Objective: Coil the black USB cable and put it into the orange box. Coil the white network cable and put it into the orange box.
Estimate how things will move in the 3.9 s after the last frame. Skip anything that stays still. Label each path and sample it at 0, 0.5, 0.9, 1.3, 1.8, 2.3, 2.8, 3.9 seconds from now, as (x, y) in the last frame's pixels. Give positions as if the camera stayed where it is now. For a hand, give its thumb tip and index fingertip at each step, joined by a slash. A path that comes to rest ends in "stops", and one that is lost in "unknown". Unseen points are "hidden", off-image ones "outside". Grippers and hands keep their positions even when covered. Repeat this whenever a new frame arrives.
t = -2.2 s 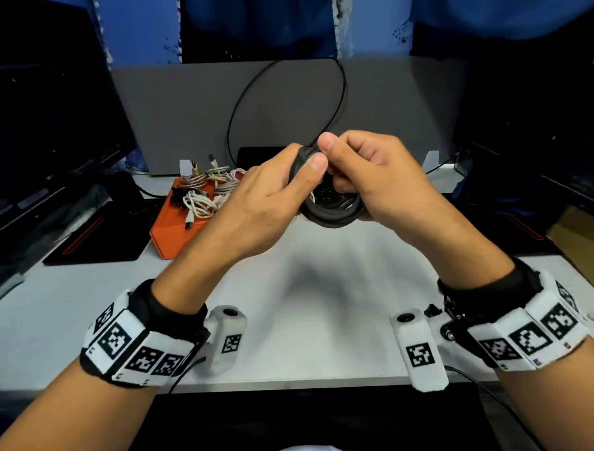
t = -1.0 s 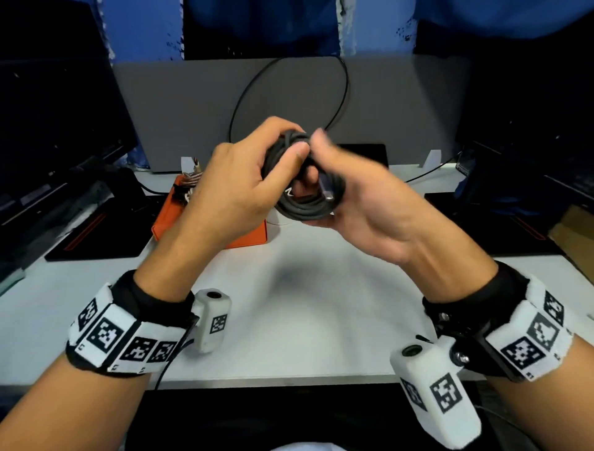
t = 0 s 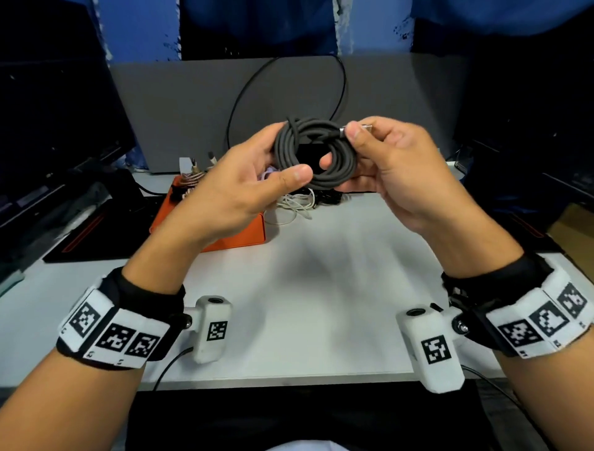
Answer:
black USB cable: (315, 154) (318, 181) (353, 205) stops
white network cable: (295, 203) (295, 203) (295, 203) (295, 203) (268, 207) (260, 176) (309, 165) hidden
left hand: (297, 174)/(303, 142) (311, 182)/(308, 170) (283, 200)/(281, 207) (266, 222)/(271, 223) (261, 210)/(266, 215) (246, 159)/(254, 166) (211, 127)/(221, 134) (304, 161)/(317, 143)
right hand: (350, 126)/(340, 140) (343, 170)/(335, 178) (368, 194)/(368, 199) (364, 179)/(376, 180) (291, 194)/(285, 193) (322, 153)/(334, 170) (453, 129)/(446, 150) (311, 165)/(285, 192)

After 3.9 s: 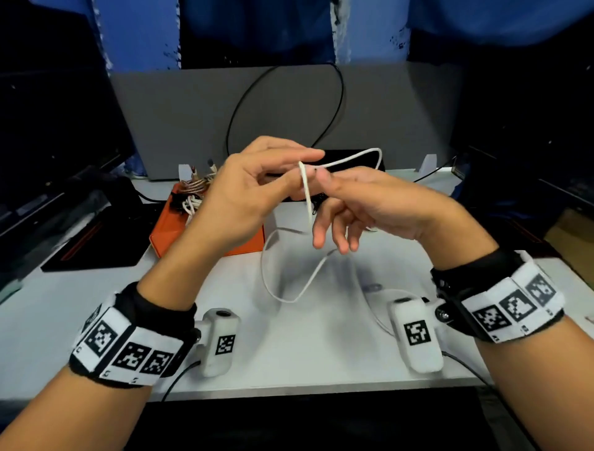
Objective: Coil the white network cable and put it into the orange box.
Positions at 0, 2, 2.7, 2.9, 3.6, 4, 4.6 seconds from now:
white network cable: (311, 219) (366, 223) (380, 155) (330, 245) (279, 199) (332, 216) (317, 167)
left hand: (305, 170)/(318, 152) (296, 170)/(303, 201) (249, 155)/(256, 173) (270, 152)/(281, 177) (216, 114)/(251, 112) (294, 155)/(299, 202) (266, 138)/(316, 140)
right hand: (313, 175)/(287, 201) (316, 83)/(348, 128) (475, 100)/(466, 116) (376, 141)/(367, 111) (279, 225)/(295, 246) (302, 184)/(304, 205) (328, 145)/(310, 153)

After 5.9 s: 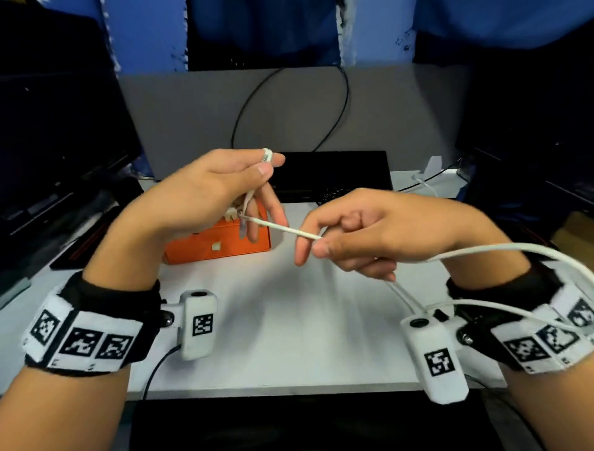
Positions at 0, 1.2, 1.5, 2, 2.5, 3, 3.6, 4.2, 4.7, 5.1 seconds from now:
white network cable: (283, 228) (319, 147) (292, 188) (308, 179) (277, 188) (313, 194) (258, 153) (291, 192) (317, 183) (245, 155)
left hand: (271, 162)/(286, 157) (226, 159)/(229, 173) (286, 166)/(291, 185) (275, 146)/(301, 149) (282, 153)/(306, 152) (304, 175)/(322, 197) (226, 110)/(266, 102) (295, 167)/(314, 210) (297, 151)/(320, 171) (224, 104)/(259, 106)
right hand: (316, 251)/(302, 263) (431, 103)/(400, 132) (313, 170)/(296, 140) (322, 150)/(317, 187) (290, 232)/(328, 254) (313, 146)/(314, 184) (300, 192)/(275, 202) (308, 161)/(293, 171) (332, 129)/(316, 166) (291, 237)/(257, 217)

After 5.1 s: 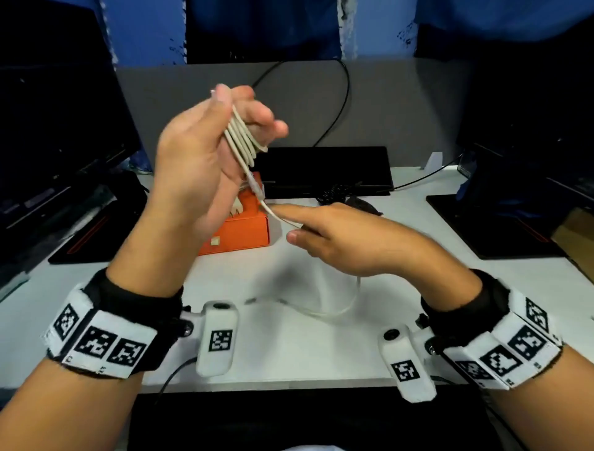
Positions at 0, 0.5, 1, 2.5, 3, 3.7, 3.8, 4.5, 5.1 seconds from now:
white network cable: (243, 149) (294, 183) (320, 166) (296, 156) (316, 157) (331, 160) (325, 162) (302, 180) (323, 168)
left hand: (222, 96)/(258, 98) (292, 167)/(307, 196) (295, 136)/(313, 146) (271, 118)/(284, 139) (288, 137)/(306, 162) (278, 150)/(284, 159) (284, 142)/(286, 148) (294, 197)/(319, 168) (310, 158)/(306, 180)
right hand: (290, 231)/(255, 212) (308, 153)/(315, 160) (336, 123)/(320, 153) (325, 141)/(310, 176) (349, 125)/(326, 171) (342, 124)/(354, 165) (339, 126)/(348, 166) (314, 145)/(293, 169) (338, 126)/(341, 170)

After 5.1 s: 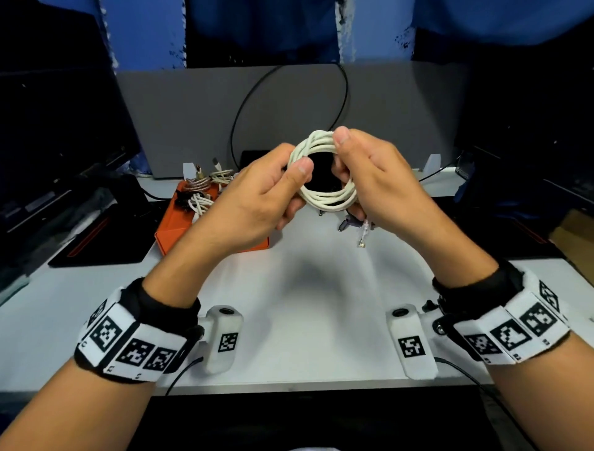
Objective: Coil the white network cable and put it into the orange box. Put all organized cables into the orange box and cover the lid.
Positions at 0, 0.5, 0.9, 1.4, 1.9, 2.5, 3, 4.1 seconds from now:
white network cable: (322, 171) (312, 164) (306, 152) (286, 149) (291, 138) (285, 192) (239, 178) (268, 178)
orange drawer box: (188, 225) (188, 225) (188, 225) (188, 225) (188, 225) (188, 225) (212, 223) (209, 225)
left hand: (309, 161)/(305, 183) (292, 154)/(284, 180) (287, 147)/(286, 171) (270, 142)/(266, 158) (274, 144)/(283, 155) (238, 195)/(227, 217) (218, 243)/(201, 265) (243, 237)/(218, 250)
right hand: (336, 129)/(339, 173) (349, 147)/(344, 154) (330, 143)/(310, 152) (328, 194)/(306, 193) (327, 166)/(304, 160) (315, 204)/(301, 211) (263, 188)/(255, 196) (291, 191)/(284, 200)

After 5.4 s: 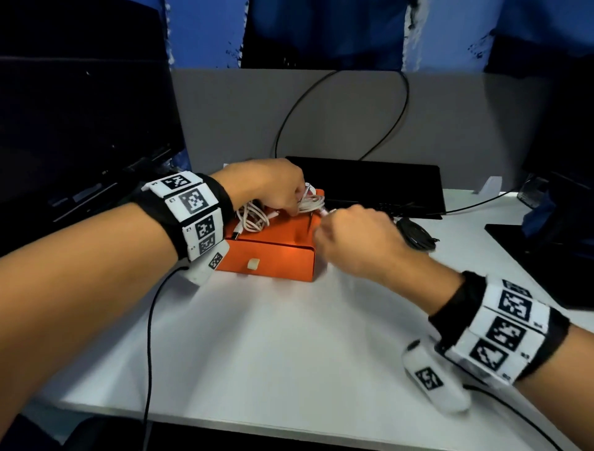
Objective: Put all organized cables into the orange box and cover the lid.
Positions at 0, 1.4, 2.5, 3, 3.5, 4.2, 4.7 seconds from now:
white network cable: hidden (353, 237) (350, 240) (363, 193) (263, 270) (251, 254) (251, 254)
orange drawer box: (272, 242) (273, 242) (275, 269) stops
bunch of coiled cables: (271, 205) (271, 205) (271, 205) (271, 205) (271, 205) (243, 209) (247, 200)
left hand: (298, 212)/(288, 208) (291, 221)/(280, 208) (256, 220)/(243, 208) (247, 211)/(236, 183) (234, 228)/(227, 238) stops
right hand: (317, 225)/(331, 239) (283, 271)/(285, 271) (355, 254)/(356, 241) (366, 200)/(382, 211) (270, 261)/(273, 257) (279, 214)/(276, 188) (261, 195)/(264, 191)

